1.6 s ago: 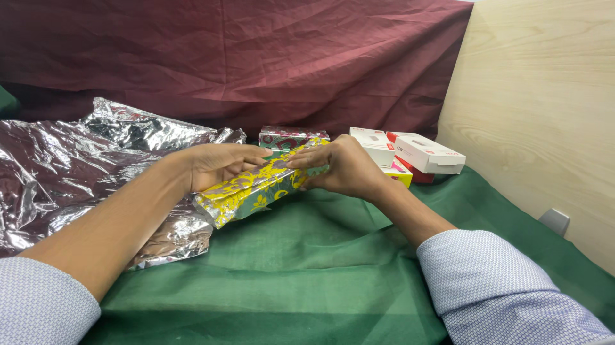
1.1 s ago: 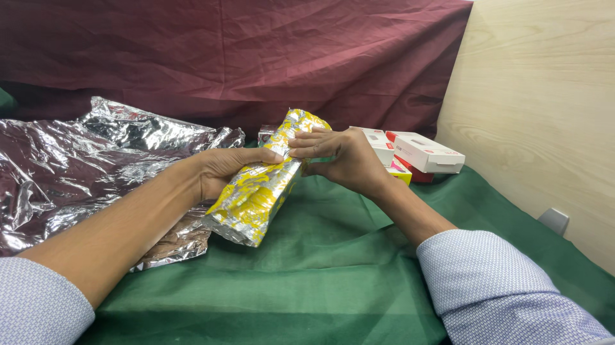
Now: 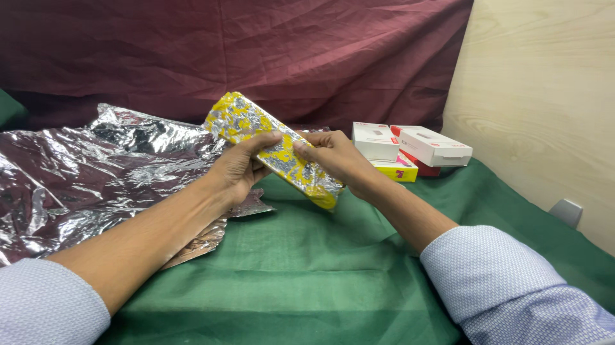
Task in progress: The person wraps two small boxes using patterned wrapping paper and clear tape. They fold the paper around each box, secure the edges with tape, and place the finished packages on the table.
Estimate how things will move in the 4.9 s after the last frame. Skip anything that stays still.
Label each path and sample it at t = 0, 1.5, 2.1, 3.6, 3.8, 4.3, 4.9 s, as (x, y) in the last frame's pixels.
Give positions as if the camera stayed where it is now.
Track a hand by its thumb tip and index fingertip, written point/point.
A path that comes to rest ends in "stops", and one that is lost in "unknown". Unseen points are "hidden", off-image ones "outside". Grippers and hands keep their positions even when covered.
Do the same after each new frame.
box wrapped in yellow patterned foil paper: (275, 150) (301, 175) (303, 183) (300, 188) stops
left hand: (275, 139)/(272, 135) (253, 147)/(248, 146) (303, 167)/(298, 129) (288, 162)/(286, 165) (288, 164)/(286, 164) (292, 168)/(287, 166) (294, 177)/(288, 163)
right hand: (295, 147)/(288, 145) (318, 162)/(311, 167) (309, 169)/(303, 162) (306, 173)/(297, 165) stops

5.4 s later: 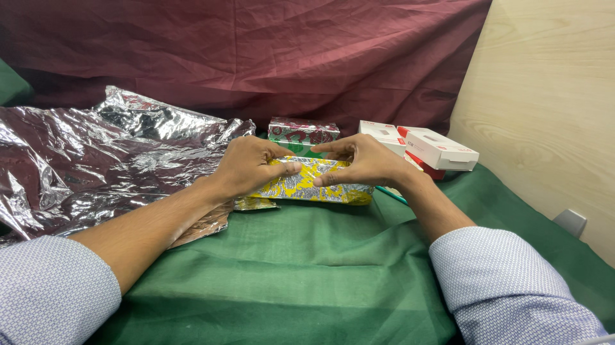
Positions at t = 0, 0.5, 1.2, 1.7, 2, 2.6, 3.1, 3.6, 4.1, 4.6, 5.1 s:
box wrapped in yellow patterned foil paper: (306, 182) (306, 181) (307, 179) (303, 191) (303, 193) stops
roll of clear tape: (396, 190) (396, 190) (396, 190) (396, 190) (396, 190) (396, 190) (396, 190) (396, 193) (327, 165) (320, 164) (311, 156)
left hand: (298, 170)/(291, 156) (297, 169)/(291, 157) (298, 167)/(288, 164) (293, 169)/(284, 170) (289, 168)/(283, 163) (306, 180)/(314, 177) (299, 183)/(310, 182) (302, 177)/(306, 181) (310, 164)/(313, 164) (315, 167)/(317, 174) (310, 153)/(309, 183)
right hand: (321, 185)/(317, 154) (323, 166)/(317, 160) (333, 148)/(329, 146) (326, 177)/(324, 174) (328, 179)/(324, 178) (329, 179)/(325, 178) (406, 174)/(407, 175) (385, 191)/(407, 188) (323, 142)/(346, 154) (315, 140)/(338, 155) (327, 169)/(313, 156)

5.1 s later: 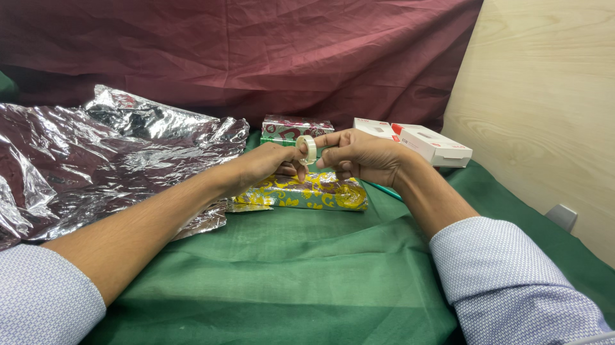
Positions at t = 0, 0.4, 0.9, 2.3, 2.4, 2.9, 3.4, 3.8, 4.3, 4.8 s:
roll of clear tape: (306, 149) (302, 143) (302, 141) (327, 153) (324, 155) (321, 160) (316, 166) stops
left hand: (304, 149)/(304, 179) (301, 145)/(305, 168) (297, 138)/(304, 160) (304, 174)/(306, 167) (302, 175)/(306, 169) (305, 176)/(302, 171) (299, 174)/(301, 168) stops
right hand: (322, 164)/(308, 151) (320, 157)/(316, 157) (318, 153)/(315, 158) (326, 148)/(325, 155) (322, 152)/(324, 161) (318, 158)/(320, 166) (315, 167)/(320, 174) (319, 166)/(320, 171) (316, 165)/(316, 170) (315, 163)/(316, 169)

